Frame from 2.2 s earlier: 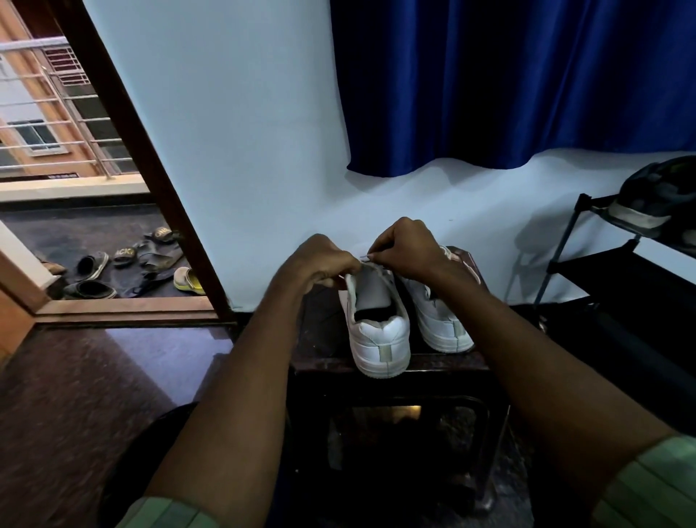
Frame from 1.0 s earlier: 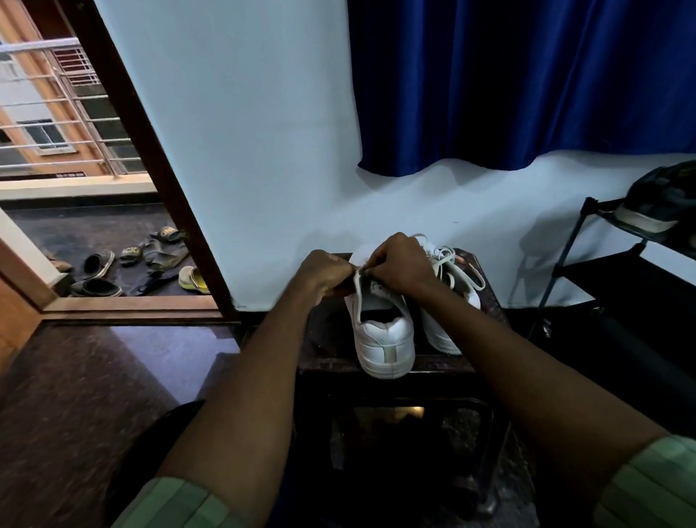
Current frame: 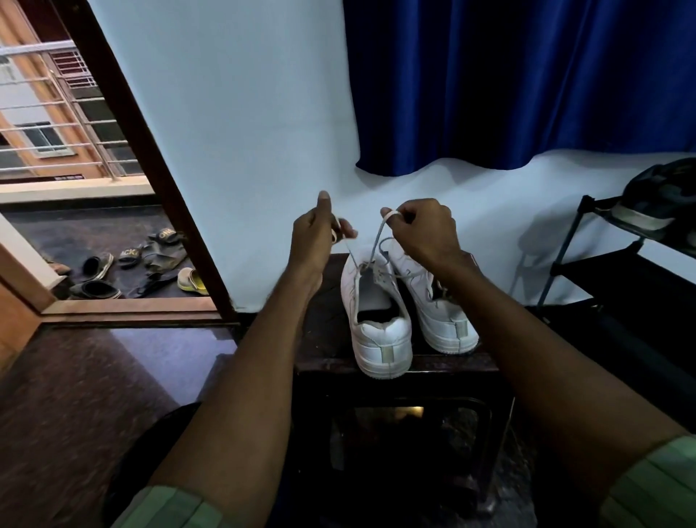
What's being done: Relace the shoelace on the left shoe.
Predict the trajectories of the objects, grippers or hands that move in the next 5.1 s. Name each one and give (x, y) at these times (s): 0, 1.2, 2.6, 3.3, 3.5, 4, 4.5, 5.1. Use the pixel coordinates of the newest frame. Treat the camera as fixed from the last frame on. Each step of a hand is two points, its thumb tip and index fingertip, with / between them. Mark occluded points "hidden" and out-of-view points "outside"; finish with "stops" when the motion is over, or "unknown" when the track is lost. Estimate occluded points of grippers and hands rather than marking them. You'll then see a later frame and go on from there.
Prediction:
white shoelace: (368, 256) (359, 263) (364, 242) (344, 247) (344, 245) (367, 252) (358, 252) (372, 259)
left hand: (324, 197)/(343, 228) (343, 237)/(346, 245) (328, 203)/(331, 221) (334, 218)/(338, 213) (341, 215)/(360, 218) (367, 245)/(368, 255) (352, 252)/(358, 247) (376, 267)/(374, 255)
right hand: (386, 210)/(397, 232) (364, 274)/(377, 250) (382, 238)/(381, 231) (361, 232)/(364, 236) (345, 254)/(348, 262) (373, 227)/(376, 235) (369, 271)/(380, 276) (396, 272)/(392, 270)

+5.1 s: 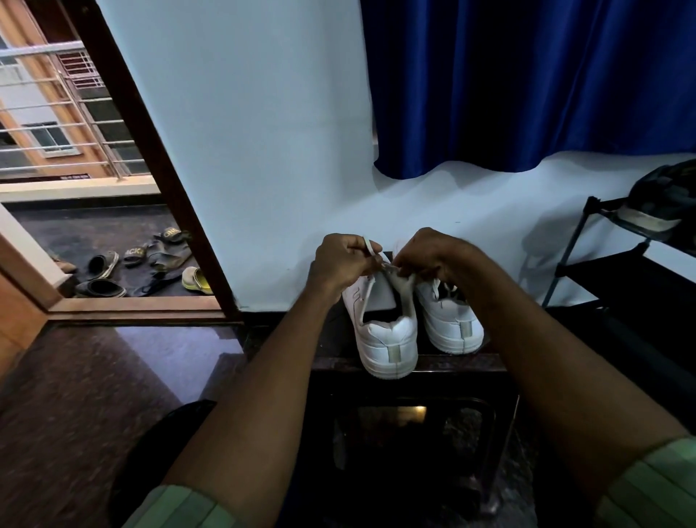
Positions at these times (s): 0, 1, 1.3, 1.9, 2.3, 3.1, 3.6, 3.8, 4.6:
left hand: (380, 266)/(379, 255) (382, 272)/(386, 270) (387, 263)/(383, 252) (351, 223)/(354, 217) (352, 220)/(356, 231) (376, 255)/(353, 281) (376, 234)/(376, 259) (367, 229)/(375, 251) (372, 257)/(376, 260)
right hand: (400, 271)/(396, 270) (400, 270)/(400, 268) (404, 268)/(406, 269) (403, 268)/(406, 270) (391, 244)/(405, 241) (391, 234)/(421, 249) (401, 265)/(412, 268) (401, 214)/(407, 227) (394, 245)/(414, 271)

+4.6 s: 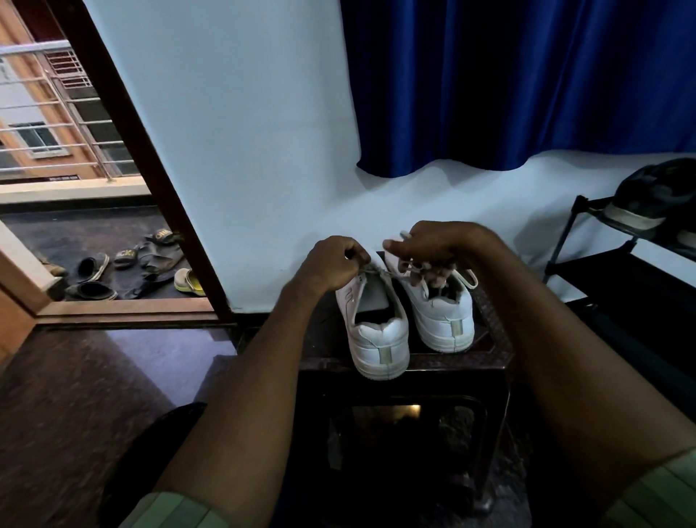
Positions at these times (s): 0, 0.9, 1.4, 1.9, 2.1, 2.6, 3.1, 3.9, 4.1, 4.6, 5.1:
white shoelace: (376, 268) (384, 269) (381, 260) (379, 255) (380, 249) (376, 254) (368, 257) (368, 263) (369, 269) (359, 271) (353, 274)
left hand: (363, 257)/(368, 260) (366, 253)/(376, 252) (381, 243)/(388, 238) (375, 224)/(388, 235) (374, 214)/(381, 223) (333, 199)/(338, 189) (352, 222)/(361, 214) (359, 243)/(364, 232) (373, 274)/(361, 270) (341, 285)/(345, 279) (342, 283)/(348, 277)
right hand: (385, 245)/(405, 271) (415, 282)/(409, 266) (392, 216)/(388, 219) (383, 223)/(372, 215) (384, 220)/(381, 217) (425, 234)/(416, 229) (405, 232)/(400, 235) (366, 246)/(368, 252) (375, 259)/(377, 261) (376, 273)/(367, 272) (367, 277)/(368, 280)

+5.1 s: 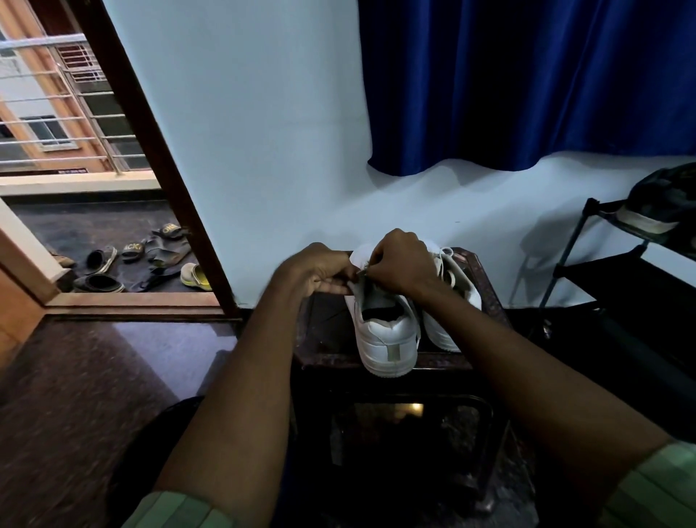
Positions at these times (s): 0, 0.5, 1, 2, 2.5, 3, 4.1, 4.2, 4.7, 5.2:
white shoelace: (362, 271) (362, 270) (375, 257) (371, 265) (366, 263) (359, 271) (360, 266) (361, 265) (369, 263) (368, 259)
left hand: (351, 280)/(358, 274) (349, 275)/(355, 276) (366, 251)/(346, 272) (347, 219)/(344, 249) (333, 203)/(344, 228) (350, 217)/(344, 230) (353, 220)/(350, 245) (352, 217)/(351, 244) (360, 215)/(358, 243) (366, 222)/(365, 245)
right hand: (376, 274)/(377, 277) (369, 278)/(372, 273) (389, 219)/(389, 224) (372, 241)/(375, 240) (388, 262)/(380, 254) (381, 277)/(387, 281) (390, 269)/(392, 270) (391, 272)/(390, 274) (374, 234)/(374, 235) (382, 235)/(373, 236)

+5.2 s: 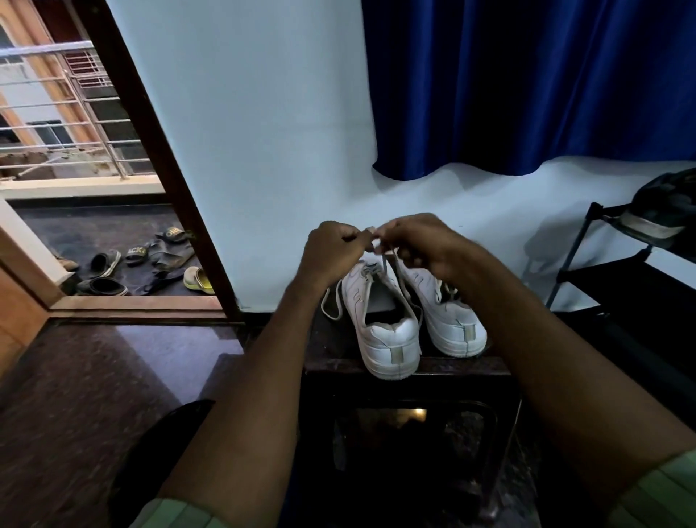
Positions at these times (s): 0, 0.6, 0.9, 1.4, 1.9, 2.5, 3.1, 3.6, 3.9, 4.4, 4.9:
white shoelace: (372, 263) (379, 256) (372, 266) (371, 267) (370, 268) (366, 269) (360, 277) (354, 274) stops
left hand: (370, 227)/(368, 250) (352, 195)/(362, 207) (374, 221)/(380, 243) (368, 220)/(369, 244) (373, 244)/(368, 257) (355, 282)/(349, 283) (352, 284)/(353, 281) (333, 269)/(341, 274) (327, 227)/(338, 237) (338, 198)/(343, 234) (344, 212)/(351, 239)
right hand: (386, 240)/(376, 241) (404, 244)/(403, 241) (376, 247)/(368, 231) (388, 252)/(378, 227) (380, 261)/(374, 239) (385, 267)/(379, 267) (366, 277)/(366, 276) (370, 269)/(374, 269) (408, 251)/(391, 241) (367, 241)/(391, 261) (369, 265)/(387, 273)

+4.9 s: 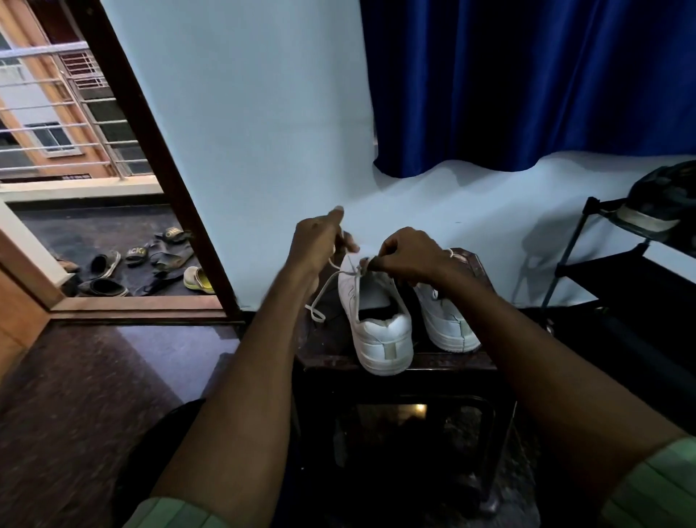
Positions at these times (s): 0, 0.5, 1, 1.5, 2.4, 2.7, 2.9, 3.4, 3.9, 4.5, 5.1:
white shoelace: (348, 272) (358, 271) (355, 274) (357, 270) (354, 269) (355, 267) (352, 262) (361, 261) (377, 256) (380, 253) (384, 254)
left hand: (340, 210)/(347, 237) (352, 275)/(334, 278) (359, 300)/(340, 294) (352, 236)/(357, 253) (341, 207)/(353, 221) (356, 217)/(362, 237) (349, 217)/(357, 229) (361, 246)/(365, 248) (376, 272)/(360, 252) (377, 262)/(357, 250) (385, 269)/(365, 254)
right hand: (366, 262)/(383, 270) (373, 272)/(378, 259) (387, 265)/(384, 263) (371, 262)/(359, 244) (404, 226)/(402, 216) (371, 233)/(366, 238) (413, 220)/(402, 223) (370, 272)/(382, 272) (402, 275)/(397, 272) (397, 267)/(397, 271) (403, 269)/(395, 274)

